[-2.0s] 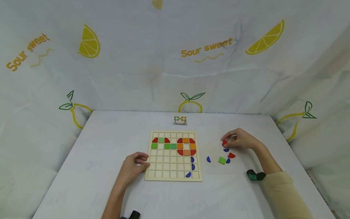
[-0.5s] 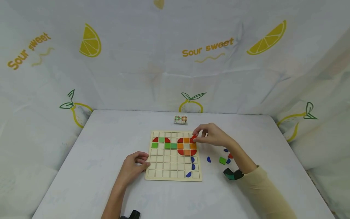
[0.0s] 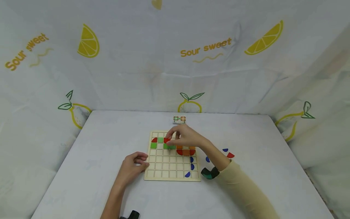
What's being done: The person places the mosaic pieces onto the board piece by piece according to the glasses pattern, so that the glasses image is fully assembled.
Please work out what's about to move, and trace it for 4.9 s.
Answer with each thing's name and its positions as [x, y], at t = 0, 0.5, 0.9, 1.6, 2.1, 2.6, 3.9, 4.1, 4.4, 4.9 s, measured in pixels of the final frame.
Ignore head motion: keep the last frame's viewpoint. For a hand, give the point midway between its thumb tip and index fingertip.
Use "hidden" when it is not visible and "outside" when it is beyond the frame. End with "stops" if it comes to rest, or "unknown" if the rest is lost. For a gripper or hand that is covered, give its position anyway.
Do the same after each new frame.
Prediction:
red quarter-circle piece: [167, 141] [155, 148] [154, 150] stops
right hand: [171, 143] [158, 153] [157, 154] [155, 151] [155, 153] [164, 149] [221, 160] [224, 162] stops

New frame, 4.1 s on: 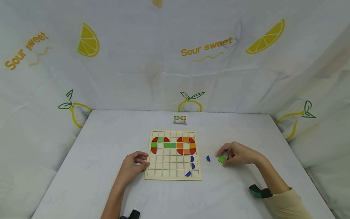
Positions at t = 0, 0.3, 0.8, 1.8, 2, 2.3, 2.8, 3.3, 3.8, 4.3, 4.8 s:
green square piece: [222, 159] [222, 159] [220, 157] [194, 146] [184, 145] [170, 145] [162, 151] stops
right hand: [225, 162] [226, 162] [226, 159] [198, 147] [188, 147] [175, 147] [166, 152] [164, 154] [159, 147] [162, 147] [180, 145]

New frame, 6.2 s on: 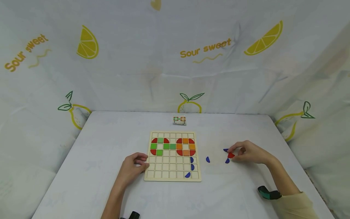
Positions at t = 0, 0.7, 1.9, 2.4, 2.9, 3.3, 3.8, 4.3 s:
red quarter-circle piece: [231, 156] [231, 155] [184, 146] [168, 152] stops
right hand: [235, 158] [236, 157] [187, 147] [171, 154] [169, 153] [169, 153] [178, 149] [209, 147]

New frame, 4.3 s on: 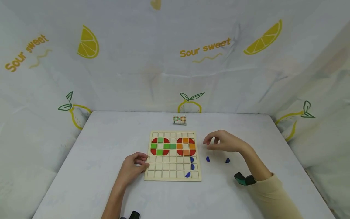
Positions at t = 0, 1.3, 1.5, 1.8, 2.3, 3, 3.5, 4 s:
blue semicircle piece: [208, 159] [208, 159] [208, 159] [208, 159] [191, 152] [159, 156] [154, 159] [154, 159]
right hand: [209, 147] [213, 161] [213, 161] [212, 161] [196, 155] [165, 159] [159, 161] [158, 161]

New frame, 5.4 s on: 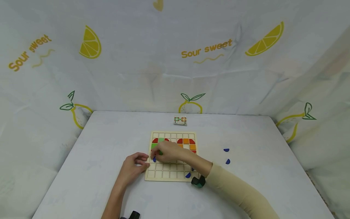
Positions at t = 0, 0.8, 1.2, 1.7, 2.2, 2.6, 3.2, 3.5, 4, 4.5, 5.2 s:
blue semicircle piece: [226, 150] [226, 150] [226, 150] [226, 150] [226, 150] [226, 150] [226, 151] [227, 152] [215, 148] [187, 147] [155, 162]
right hand: [158, 159] [184, 152] [210, 147] [227, 151] [229, 152] [231, 153] [231, 154] [232, 154] [219, 151] [191, 150] [159, 166]

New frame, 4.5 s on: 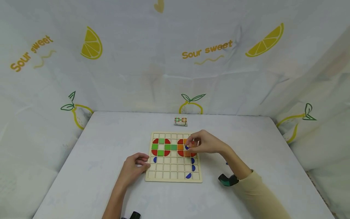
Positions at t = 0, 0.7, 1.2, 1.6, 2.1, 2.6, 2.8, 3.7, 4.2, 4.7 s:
blue semicircle piece: [187, 147] [156, 163] [155, 164] [156, 166] stops
right hand: [191, 150] [160, 166] [159, 168] [160, 168] [157, 168] [157, 167] [157, 168] [190, 157] [221, 159] [232, 164]

